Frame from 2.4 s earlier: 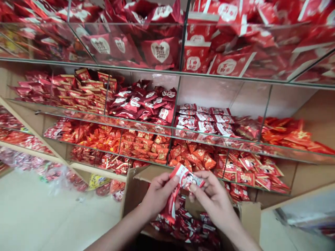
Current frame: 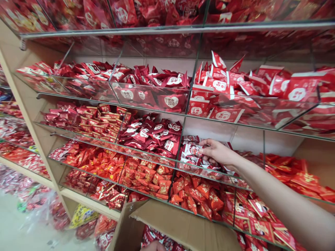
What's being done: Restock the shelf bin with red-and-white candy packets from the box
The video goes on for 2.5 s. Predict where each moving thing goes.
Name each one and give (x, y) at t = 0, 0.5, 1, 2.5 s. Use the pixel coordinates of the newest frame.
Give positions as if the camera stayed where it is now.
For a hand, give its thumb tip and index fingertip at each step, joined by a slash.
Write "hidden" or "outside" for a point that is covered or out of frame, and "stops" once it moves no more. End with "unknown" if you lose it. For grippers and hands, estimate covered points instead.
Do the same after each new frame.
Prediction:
red-and-white candy packet: hidden hidden (166, 233) (191, 219)
right hand: (199, 150)/(200, 146) (198, 153)/(198, 149) outside/(177, 245) (204, 224)/(205, 212)

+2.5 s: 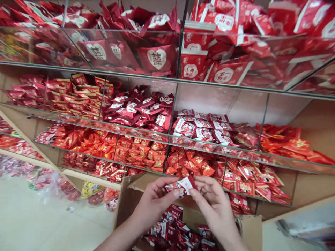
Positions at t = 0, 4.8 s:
right hand: (192, 189)/(194, 179) (193, 237)/(186, 245)

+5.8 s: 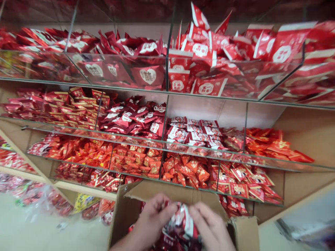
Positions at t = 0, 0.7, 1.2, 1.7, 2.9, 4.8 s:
red-and-white candy packet: (182, 219) (186, 194) (194, 192) (212, 132) (205, 132) (195, 136)
left hand: (178, 205)/(171, 214) (185, 199)/(184, 189) (188, 195)/(189, 196) (207, 139)/(206, 136) (199, 135)/(195, 135) (177, 134)/(178, 133)

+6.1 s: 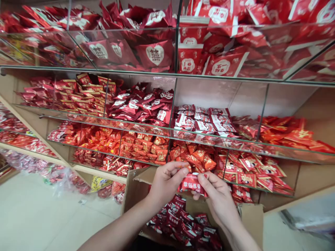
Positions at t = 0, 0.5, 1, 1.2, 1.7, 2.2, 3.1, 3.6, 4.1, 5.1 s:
red-and-white candy packet: (192, 185) (200, 180) (195, 181) (194, 183) (196, 197) (240, 144) (213, 119) (218, 117) (219, 114) (199, 107)
left hand: (189, 169)/(189, 165) (195, 178)/(195, 168) (195, 182)/(189, 160) (198, 187)/(193, 172) (193, 211)/(198, 177) (186, 117)/(192, 122) (185, 119)/(188, 120) (203, 128)/(198, 122) (198, 124)/(199, 113) (203, 111)/(199, 105)
right hand: (200, 175)/(197, 183) (203, 188)/(201, 183) (206, 187)/(202, 179) (201, 189)/(199, 188) unknown

